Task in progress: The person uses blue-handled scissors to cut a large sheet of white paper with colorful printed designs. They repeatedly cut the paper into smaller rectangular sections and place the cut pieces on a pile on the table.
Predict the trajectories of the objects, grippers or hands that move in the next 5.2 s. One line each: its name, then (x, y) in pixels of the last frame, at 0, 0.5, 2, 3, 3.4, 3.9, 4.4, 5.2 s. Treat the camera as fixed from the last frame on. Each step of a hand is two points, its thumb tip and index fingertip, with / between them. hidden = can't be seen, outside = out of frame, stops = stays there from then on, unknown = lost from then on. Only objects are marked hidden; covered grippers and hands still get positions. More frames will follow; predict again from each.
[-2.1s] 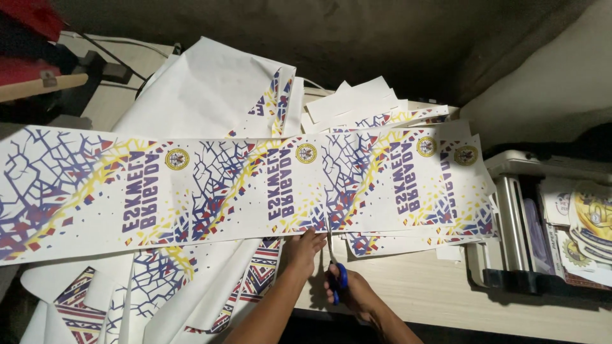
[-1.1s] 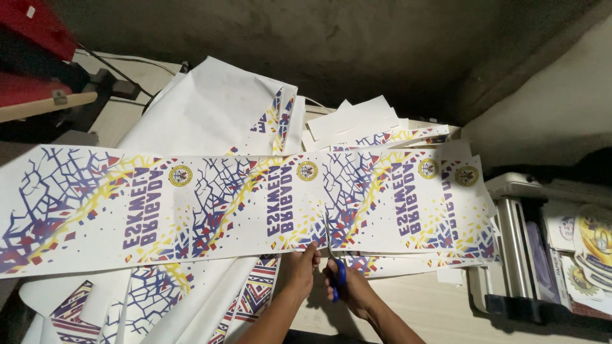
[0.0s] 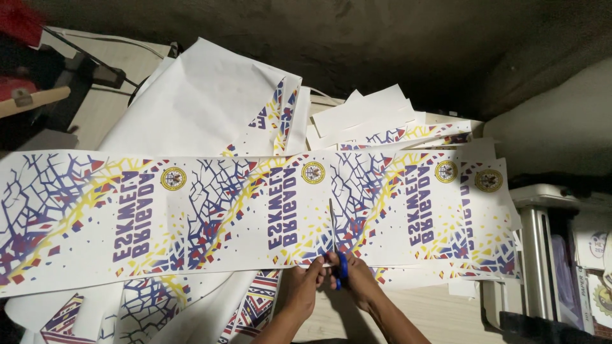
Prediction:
blue-handled scissors: (338, 253) (336, 243) (336, 202) (516, 179) (385, 295) (367, 310) (342, 283) (343, 277)
white paper strip with colorful printed panels: (225, 214) (225, 216) (166, 220) (332, 194) (320, 195) (315, 191) (315, 194) (313, 206)
left hand: (321, 258)/(322, 262) (322, 261)/(321, 260) (324, 267)/(323, 268) (294, 248)/(300, 244) (325, 242)/(327, 239) (319, 235)/(319, 231) (319, 239)/(319, 235) (321, 252)/(321, 254)
right hand: (331, 253)/(328, 264) (330, 242)/(327, 250) (326, 204)/(325, 212) (501, 196)/(508, 192) (386, 295)/(381, 305) (362, 309)/(361, 322) (339, 284)/(335, 294) (338, 277)/(334, 287)

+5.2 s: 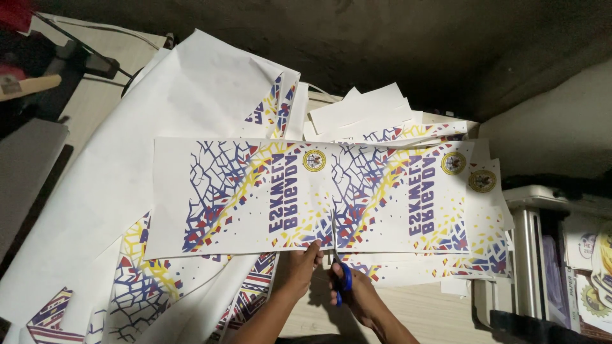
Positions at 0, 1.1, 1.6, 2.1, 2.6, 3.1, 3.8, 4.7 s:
blue-handled scissors: (340, 266) (339, 253) (338, 247) (341, 235) (340, 222) (342, 207) (340, 198) (488, 226)
white paper strip with colorful printed panels: (312, 197) (310, 212) (309, 217) (283, 217) (257, 218) (252, 214) (250, 213) (391, 239)
left hand: (319, 243)/(318, 245) (319, 259)/(318, 261) (320, 263)/(319, 265) (320, 266)/(320, 271) (321, 270)/(322, 273) (322, 269)/(322, 271) (320, 266)/(320, 267) (325, 276)/(313, 258)
right hand: (336, 265)/(331, 276) (334, 252)/(328, 261) (333, 243)/(328, 254) (333, 234)/(327, 244) (332, 224)/(328, 232) (332, 208)/(328, 218) (329, 205)/(329, 208) (478, 239)/(474, 239)

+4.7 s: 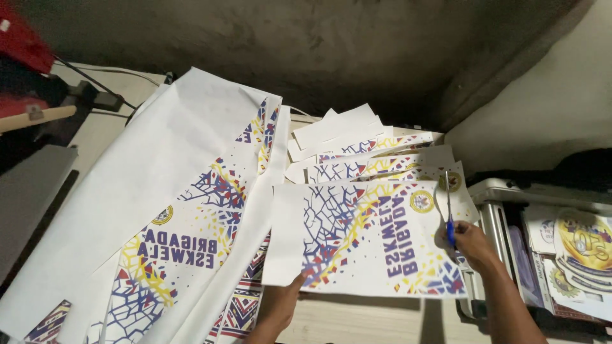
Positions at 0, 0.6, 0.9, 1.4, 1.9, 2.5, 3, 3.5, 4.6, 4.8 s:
blue-handled scissors: (449, 220) (448, 189) (382, 293) (334, 329) (343, 341) (331, 315) (333, 312) (327, 294) (317, 261) (317, 263)
white paper strip with colorful printed panels: (363, 239) (368, 212) (366, 216) (361, 217) (361, 218) (360, 218) (359, 222) stops
left hand: (304, 276)/(294, 262) (304, 263)/(304, 257) (307, 263)/(307, 258) (310, 277)/(309, 271) (310, 268)/(306, 267) (306, 272)/(302, 266) (310, 272)/(307, 268) (306, 273)/(303, 269) (304, 279)/(301, 276) (303, 280)/(301, 277)
right hand: (442, 232)/(440, 234) (438, 206)/(453, 203) (381, 289)/(376, 295) (331, 330)/(328, 339) (337, 342)/outside (325, 315)/(323, 325) (327, 312)/(326, 320) (323, 294)/(321, 307) (313, 256)/(309, 269) (311, 262)/(310, 272)

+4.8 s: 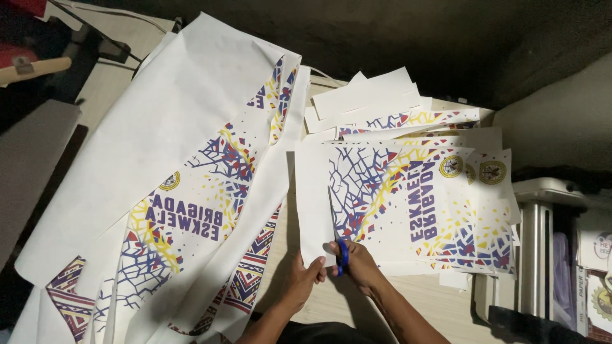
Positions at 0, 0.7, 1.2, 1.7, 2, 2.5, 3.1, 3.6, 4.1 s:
blue-handled scissors: (338, 241) (339, 230) (339, 221) (338, 202) (342, 197) (424, 114) (450, 107) (413, 200) (394, 164)
white paper strip with colorful printed panels: (384, 204) (389, 206) (395, 206) (399, 201) (399, 201) (399, 201) (399, 201) (403, 195) (400, 196)
blank white paper offcut: hidden (316, 212) (318, 219) (318, 220) (320, 229) (335, 150) (353, 97) stops
left hand: (323, 257)/(320, 253) (322, 265)/(320, 263) (323, 271)/(321, 268) (323, 273)/(321, 269) (314, 283)/(312, 272) (285, 181)/(285, 186) (320, 130)/(313, 124) (349, 195)/(350, 190) (342, 155)/(337, 137)
right hand: (333, 241)/(330, 249) (331, 229)/(328, 239) (329, 220)/(328, 227) (329, 204)/(327, 212) (330, 203)/(331, 208) (401, 124)/(406, 122) (427, 118)/(435, 121) (397, 202)/(403, 201) (390, 180)/(407, 164)

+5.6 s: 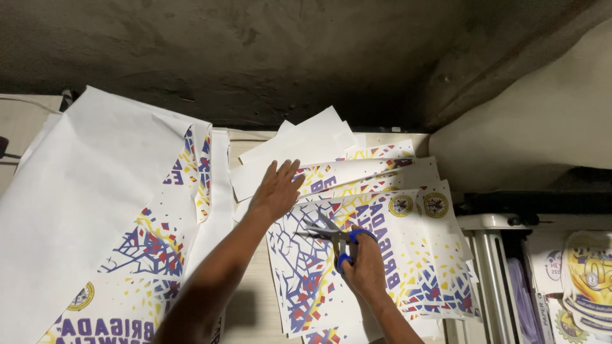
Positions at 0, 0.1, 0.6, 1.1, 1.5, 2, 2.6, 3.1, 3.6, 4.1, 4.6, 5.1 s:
blue-handled scissors: (340, 237) (339, 236) (331, 245) (292, 291) (278, 290) (255, 295) outside outside outside outside (31, 265) hidden
long white-backed printed paper sheet: (76, 205) (76, 205) (76, 205) (76, 205) (76, 205) (54, 215) (11, 250) (67, 199) (134, 75) outside outside (54, 130)
left hand: (298, 191)/(302, 175) (293, 189)/(298, 176) (260, 326)/(259, 316) outside outside outside outside outside outside outside outside outside
right hand: (346, 259)/(356, 233) (345, 258)/(356, 233) (335, 263)/(344, 239) (296, 314)/(298, 285) (285, 315)/(286, 284) (263, 320)/(262, 289) outside outside outside outside (18, 303)/(18, 262) unknown

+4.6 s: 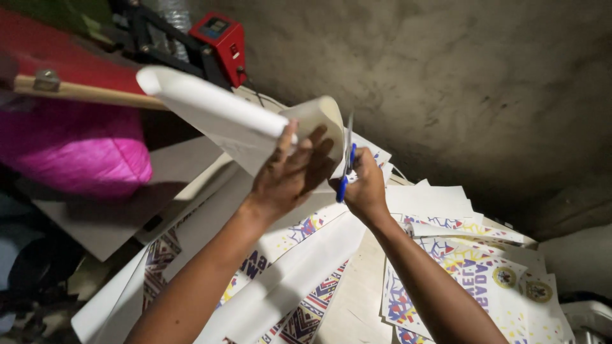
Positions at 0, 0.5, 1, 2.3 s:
blue-handled scissors: (347, 162) (447, 22) (570, 210) (529, 335)
long white-backed printed paper sheet: (258, 124) (311, 118) (414, 149) (414, 268)
left hand: (321, 173)/(337, 152) (312, 261)/(300, 243) (259, 236)/(270, 228) (438, 339)/(455, 301)
right hand: (327, 177)/(344, 158) (428, 10)/(442, 11) (553, 178)/(544, 160) (501, 321)/(517, 327)

